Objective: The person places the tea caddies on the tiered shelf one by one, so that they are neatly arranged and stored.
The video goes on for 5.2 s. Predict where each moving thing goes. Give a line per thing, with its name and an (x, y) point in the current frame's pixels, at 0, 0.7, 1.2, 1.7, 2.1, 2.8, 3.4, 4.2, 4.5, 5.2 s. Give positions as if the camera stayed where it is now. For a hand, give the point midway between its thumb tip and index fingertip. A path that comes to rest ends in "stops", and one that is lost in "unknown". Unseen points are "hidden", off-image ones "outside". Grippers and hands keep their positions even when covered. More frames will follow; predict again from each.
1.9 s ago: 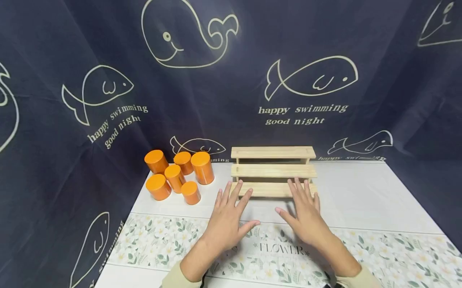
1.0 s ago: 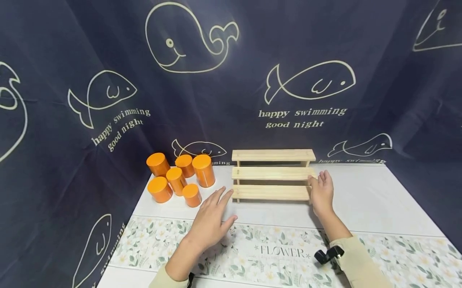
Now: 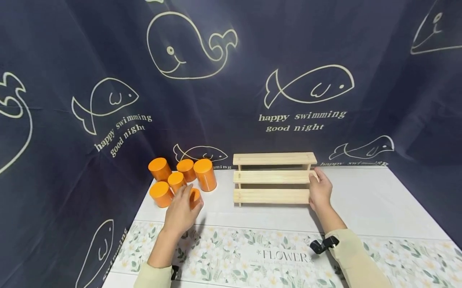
small orange tea caddy: (195, 198) (194, 198) (195, 199) (204, 200) (215, 191) (230, 176) (236, 165) (242, 158) (245, 157) (248, 152)
left hand: (201, 195) (196, 196) (197, 196) (208, 194) (218, 186) (230, 170) (236, 160) (245, 153) (250, 153) (251, 155)

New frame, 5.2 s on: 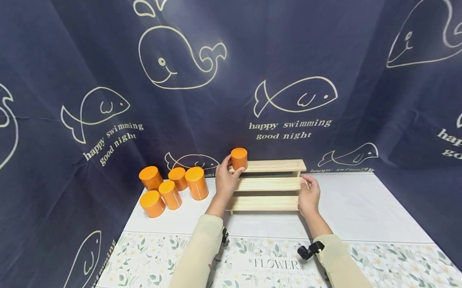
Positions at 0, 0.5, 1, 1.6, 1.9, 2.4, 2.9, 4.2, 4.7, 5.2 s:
left hand: (242, 162) (242, 163) (241, 163) (240, 167) (232, 168) (224, 172) (203, 165) (199, 177) (198, 179) (198, 174)

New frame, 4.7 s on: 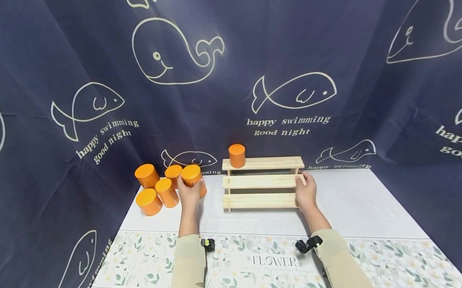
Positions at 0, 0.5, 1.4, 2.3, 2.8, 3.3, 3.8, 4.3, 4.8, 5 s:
large orange tea caddy: (194, 180) (195, 177) (203, 171) (216, 169) (225, 170) (235, 170) (247, 168) (255, 166) (260, 162) (260, 160)
left hand: (195, 177) (195, 172) (204, 164) (218, 162) (226, 165) (237, 165) (251, 165) (258, 162) (261, 158) (261, 155)

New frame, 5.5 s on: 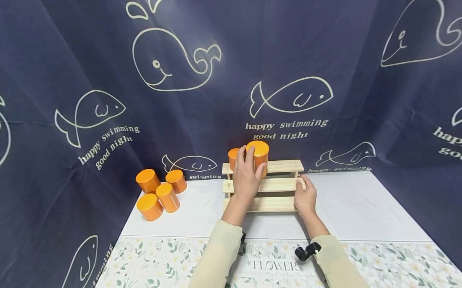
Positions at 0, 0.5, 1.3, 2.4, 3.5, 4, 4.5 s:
left hand: (264, 155) (263, 151) (262, 147) (257, 147) (219, 161) (206, 165) (185, 172)

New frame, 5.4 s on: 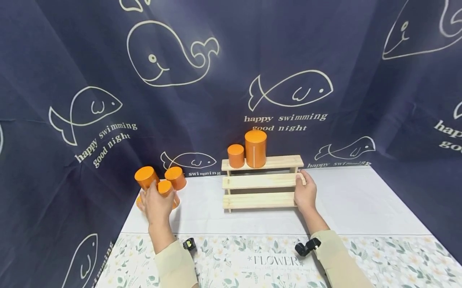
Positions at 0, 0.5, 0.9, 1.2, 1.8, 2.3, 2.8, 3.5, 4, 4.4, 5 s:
slim orange tea caddy: (167, 193) (168, 192) (170, 189) (170, 184) (179, 181) (192, 179) (197, 178) (216, 173) (234, 174) (249, 174) (264, 170)
left hand: (167, 187) (168, 187) (166, 182) (167, 177) (174, 170) (189, 167) (196, 167) (218, 162) (238, 162) (255, 164) (271, 165)

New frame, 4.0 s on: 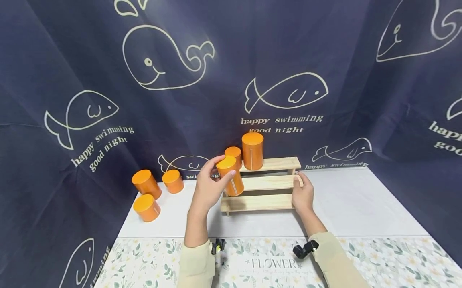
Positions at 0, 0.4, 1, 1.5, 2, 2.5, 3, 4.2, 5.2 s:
slim orange tea caddy: (230, 176) (245, 176) (260, 172) (268, 170) (270, 169) (275, 167) (276, 161) (275, 151) (273, 148)
left hand: (235, 164) (251, 166) (268, 167) (276, 167) (279, 167) (283, 165) (285, 160) (282, 155) (289, 161)

